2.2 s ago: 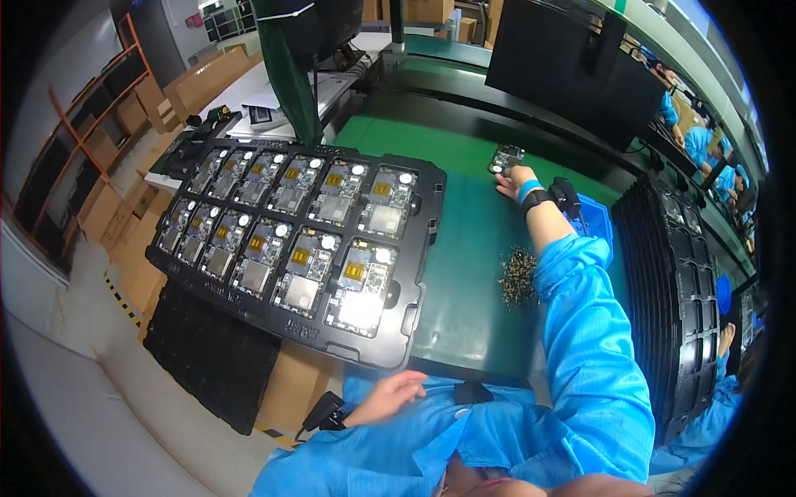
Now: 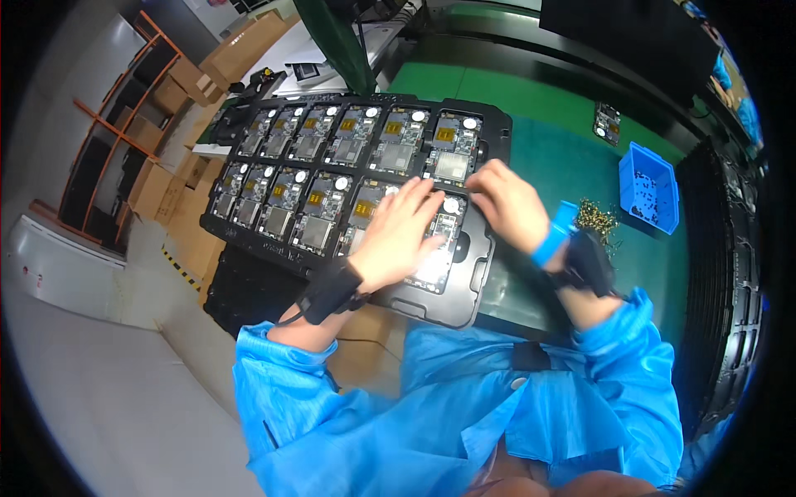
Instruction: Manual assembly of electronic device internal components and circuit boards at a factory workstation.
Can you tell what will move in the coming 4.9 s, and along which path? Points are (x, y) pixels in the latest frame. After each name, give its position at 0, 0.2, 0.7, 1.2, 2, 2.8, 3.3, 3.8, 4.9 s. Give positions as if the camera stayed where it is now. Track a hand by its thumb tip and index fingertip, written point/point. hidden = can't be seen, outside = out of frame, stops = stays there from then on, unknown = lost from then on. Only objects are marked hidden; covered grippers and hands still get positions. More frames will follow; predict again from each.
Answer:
left hand: (434, 239)/(435, 195) (442, 243)/(443, 203) (447, 244)/(443, 202) (446, 243)/(443, 203) (445, 243)/(444, 203) (377, 182)/(406, 182) (331, 173)/(345, 175) (350, 178)/(340, 181) (342, 193)/(347, 183)
right hand: (479, 202)/(476, 188) (475, 204)/(467, 197) (478, 207)/(474, 201) (474, 207)/(477, 201) (471, 197)/(473, 191) (408, 194)/(403, 186) (363, 180)/(359, 172) (410, 186)/(405, 184) (418, 188)/(416, 182)

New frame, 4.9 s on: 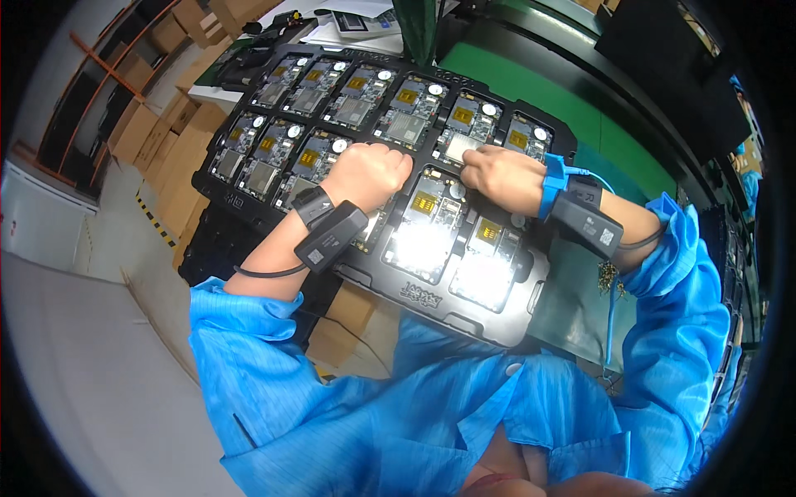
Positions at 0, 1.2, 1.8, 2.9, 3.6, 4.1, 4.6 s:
left hand: (393, 172)/(402, 162) (443, 204)/(433, 199) (436, 201)/(433, 194) (372, 138)/(397, 144) (376, 162)/(374, 167) (382, 171)/(375, 168) (378, 169)/(372, 168)
right hand: (481, 187)/(481, 181) (469, 190)/(474, 185) (479, 199)/(479, 192) (403, 157)/(397, 148) (418, 161)/(418, 158) (421, 171)/(418, 165) (424, 151)/(419, 146)

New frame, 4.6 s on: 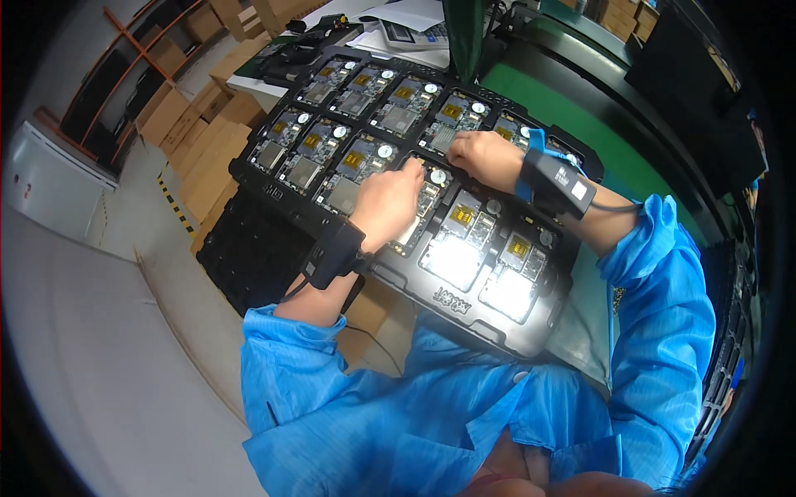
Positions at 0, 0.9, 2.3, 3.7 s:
left hand: (419, 178)/(413, 176) (359, 127)/(374, 142) (363, 145)/(367, 150) (368, 146)/(385, 153)
right hand: (462, 166)/(458, 160) (414, 135)/(411, 127) (404, 149)/(403, 146) (400, 142)/(402, 144)

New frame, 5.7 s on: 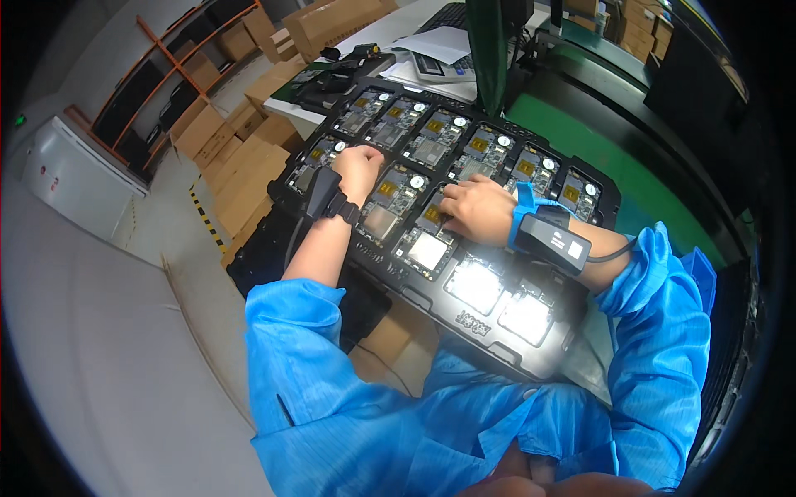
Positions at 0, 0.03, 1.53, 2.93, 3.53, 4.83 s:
left hand: (380, 159)/(375, 157) (380, 158)/(376, 157) (375, 155)/(372, 157) (353, 154)/(360, 156) (305, 148)/(308, 146) (339, 145)/(339, 146)
right hand: (449, 228)/(451, 212) (449, 228)/(450, 213) (458, 233)/(458, 217) (470, 220)/(466, 204) (525, 299)/(521, 280) (500, 315)/(503, 310)

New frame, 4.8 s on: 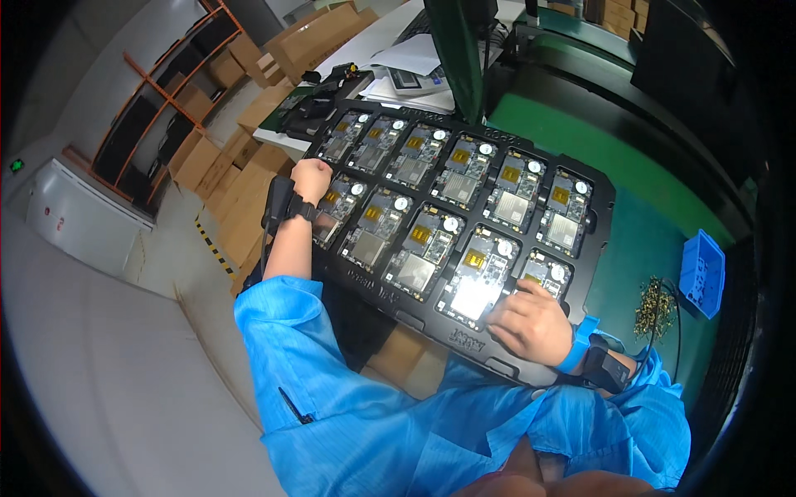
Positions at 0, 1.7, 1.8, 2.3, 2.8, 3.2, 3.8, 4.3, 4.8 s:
handful of small black parts: hidden hidden hidden (666, 303) (673, 287) hidden hidden hidden hidden
left hand: (327, 170)/(327, 170) (612, 288)/(611, 286) (635, 291)/(640, 286) (680, 305)/(692, 289) (684, 300)/(700, 276) (689, 286)/(705, 250) (642, 327)/(656, 300) (622, 362)/(640, 345) (614, 369)/(632, 352)
right hand: (495, 327)/(497, 322) (651, 269)/(618, 256) (666, 269)/(647, 252) (687, 277)/(680, 254) (689, 259)/(685, 246) (741, 189)/(740, 184) unknown

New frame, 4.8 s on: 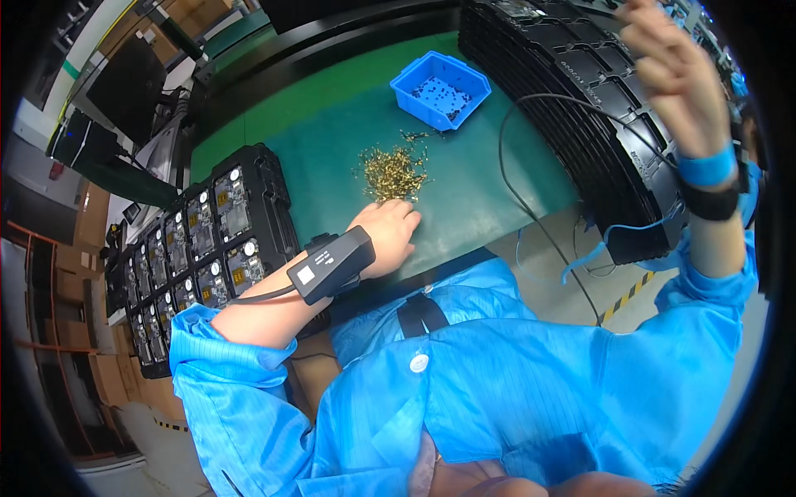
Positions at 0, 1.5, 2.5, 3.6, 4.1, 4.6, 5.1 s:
left hand: (408, 250)/(416, 220) (405, 185)/(414, 146) (418, 177)/(422, 148) (167, 260)/(155, 246) (238, 179)/(234, 168) (244, 176)/(240, 162) (244, 177)/(240, 163)

